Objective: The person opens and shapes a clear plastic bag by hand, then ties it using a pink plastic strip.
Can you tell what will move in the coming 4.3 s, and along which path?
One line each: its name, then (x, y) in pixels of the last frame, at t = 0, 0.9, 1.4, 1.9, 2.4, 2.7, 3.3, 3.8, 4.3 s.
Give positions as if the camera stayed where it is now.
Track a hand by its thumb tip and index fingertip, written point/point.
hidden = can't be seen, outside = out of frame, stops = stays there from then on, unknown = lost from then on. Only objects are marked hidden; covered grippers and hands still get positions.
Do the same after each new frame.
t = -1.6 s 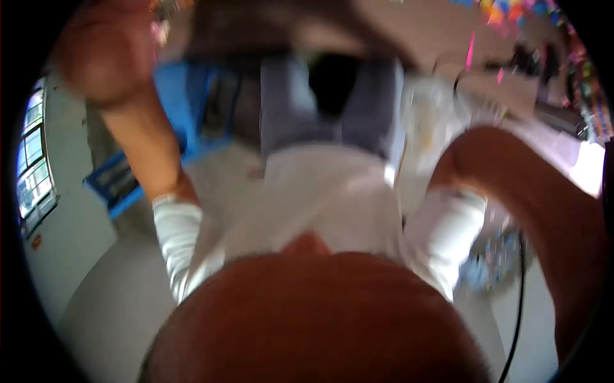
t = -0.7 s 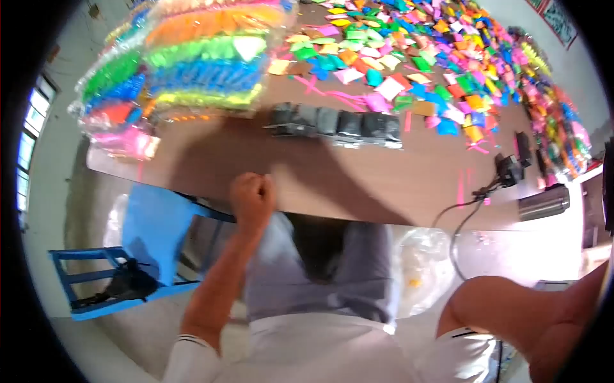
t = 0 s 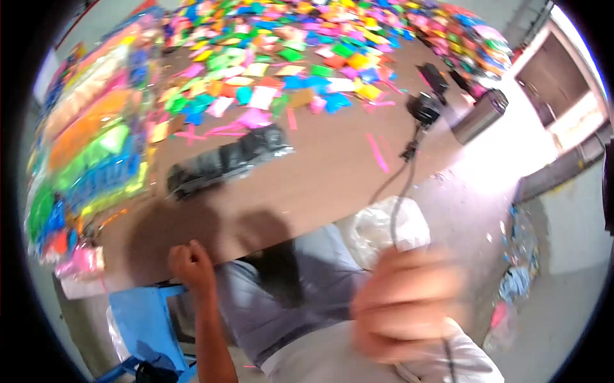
small clear plastic bag: hidden hidden hidden hidden (403, 256) (361, 265) (314, 282) (305, 282) (286, 284)
left hand: (191, 242)/(194, 258) (195, 240)/(200, 256) (197, 241)/(199, 256) (195, 244)/(196, 251) (211, 257)/(215, 262) (282, 284)/(292, 287) (259, 299)/(291, 289) (267, 294)/(283, 297) (243, 295)/(256, 298)

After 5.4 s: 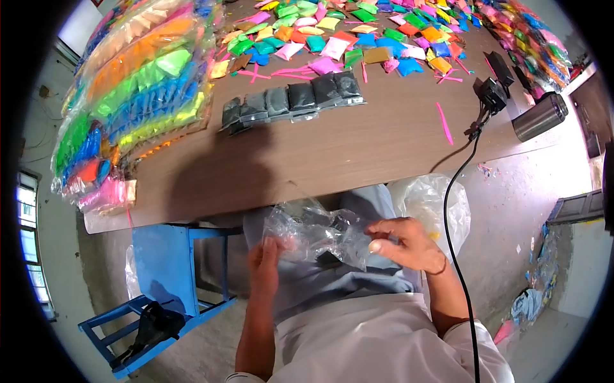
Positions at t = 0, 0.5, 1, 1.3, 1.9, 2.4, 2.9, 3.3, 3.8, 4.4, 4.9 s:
small clear plastic bag: (319, 236) (313, 238) (328, 235) (332, 231) (338, 245) (333, 263) (344, 234) stops
left hand: (268, 240)/(281, 247) (272, 237)/(288, 249) (272, 238)/(290, 250) (278, 241)/(295, 252) (322, 237)/(327, 258) (329, 263)/(336, 279) (294, 239)/(304, 262) (306, 236)/(316, 258) (309, 242)/(320, 267) (282, 243)/(293, 270) (282, 242)/(294, 265)
right hand: (371, 248)/(375, 231) (349, 264)/(353, 246) (379, 230)/(372, 232) (382, 220)/(376, 224) (318, 269)/(327, 270) (341, 240)/(350, 249) (382, 213)/(377, 226) (364, 245)/(365, 247) (357, 258)/(356, 257) (400, 205)/(395, 213) (387, 234)/(387, 229)

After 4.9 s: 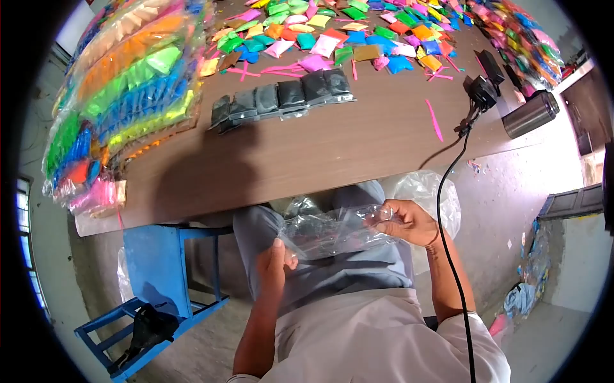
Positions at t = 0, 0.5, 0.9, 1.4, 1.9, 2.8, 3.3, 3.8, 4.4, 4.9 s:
small clear plastic bag: (334, 233) (324, 231) (336, 225) (345, 234) (348, 241) (353, 227) (354, 239) (352, 238) (336, 238) (333, 226)
left hand: (273, 240)/(286, 263) (256, 234)/(274, 243) (274, 234)/(285, 234) (297, 241)/(296, 239) (305, 234)/(312, 238) (282, 229)/(296, 233) (289, 235)/(304, 237) (284, 233)/(301, 238) (280, 226)/(298, 236) (280, 236)/(303, 236)
right hand: (378, 230)/(378, 225) (381, 233)/(374, 231) (385, 257)/(375, 256) (377, 277)/(374, 271) (375, 279)/(373, 277) (363, 276)/(358, 263) (354, 289)/(345, 280) (350, 278)/(349, 271) (356, 236)/(353, 246) (356, 225)/(352, 235)

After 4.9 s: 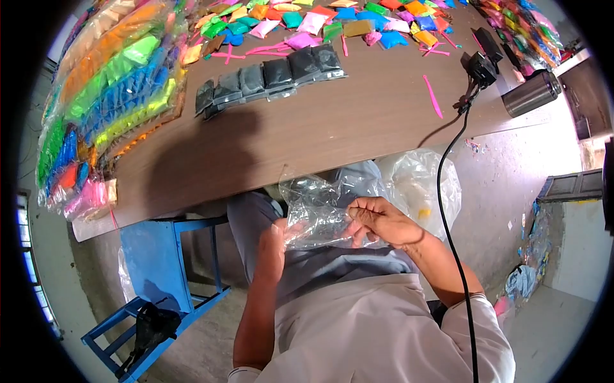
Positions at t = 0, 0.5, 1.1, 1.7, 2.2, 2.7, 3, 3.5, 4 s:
small clear plastic bag: (328, 211) (328, 215) (326, 216) (321, 209) (343, 201) (343, 200) (344, 199) (328, 222) (335, 211)
left hand: (272, 224)/(298, 223) (287, 227)/(303, 228) (261, 221)/(277, 232) (267, 223)/(310, 230) (315, 227)/(340, 217) (320, 229)/(326, 230) (310, 216)/(319, 237) (315, 206)/(323, 229) (293, 202)/(296, 231)
right hand: (352, 209)/(349, 220) (344, 207)/(340, 218) (359, 224)/(357, 221) (357, 230)/(346, 225) (338, 233)/(335, 218) (339, 231)/(343, 225) (338, 207)/(342, 195) (319, 224)/(321, 226) (370, 171)/(362, 179)

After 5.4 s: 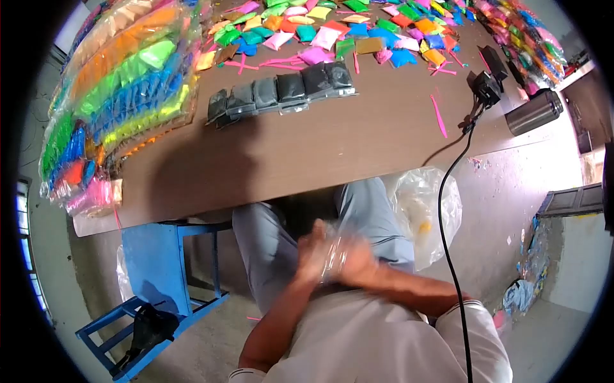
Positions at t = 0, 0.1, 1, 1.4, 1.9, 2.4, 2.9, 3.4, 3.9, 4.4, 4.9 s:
small clear plastic bag: (336, 253) (346, 229) (338, 251) (360, 232) (343, 246) (349, 238) (363, 226) (370, 218) (370, 221) (340, 218) (331, 224)
left hand: (313, 224)/(321, 239) (313, 220)/(322, 248) (336, 220)/(343, 243) (327, 225)/(328, 248) (327, 216)/(334, 240) (326, 219)/(333, 240) (323, 221)/(331, 243) (328, 223)/(329, 249) (330, 227)/(334, 251) (263, 230)/(282, 231) (298, 246)/(287, 227)
right hand: (327, 246)/(333, 241) (359, 198)/(361, 207) (330, 241)/(330, 240) (392, 204)/(388, 201) (337, 241)/(339, 240) (360, 212)/(360, 216) (411, 196)/(390, 197) (399, 198)/(398, 213) (376, 232)/(372, 204) (344, 254)/(330, 236) (323, 257)/(322, 247)

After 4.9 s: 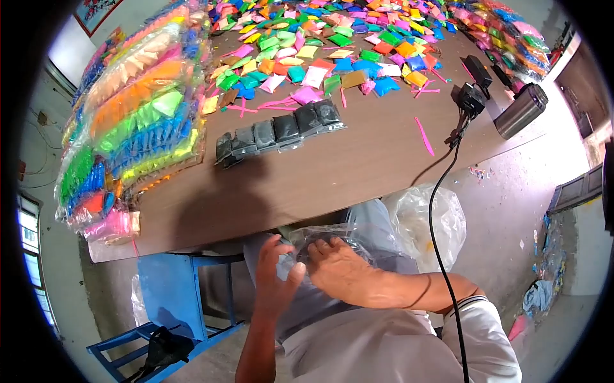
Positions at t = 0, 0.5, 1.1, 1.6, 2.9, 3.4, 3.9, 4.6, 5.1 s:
small clear plastic bag: (328, 245) (323, 273) (327, 254) (309, 241) (326, 168) (325, 170) (326, 183) (334, 181) (332, 183)
left hand: (299, 265)/(289, 250) (271, 255)/(275, 247) (260, 253)/(272, 251) (245, 247)/(262, 254) (264, 187)/(275, 188) (265, 190)/(276, 187) (268, 194)/(281, 196) stops
right hand: (323, 275)/(322, 267) (333, 297)/(332, 272) (364, 279)/(379, 258) (391, 245)/(374, 228) (292, 208)/(287, 198) (311, 208)/(305, 186) (345, 187)/(340, 176) (364, 206)/(364, 199) (352, 208)/(350, 191)

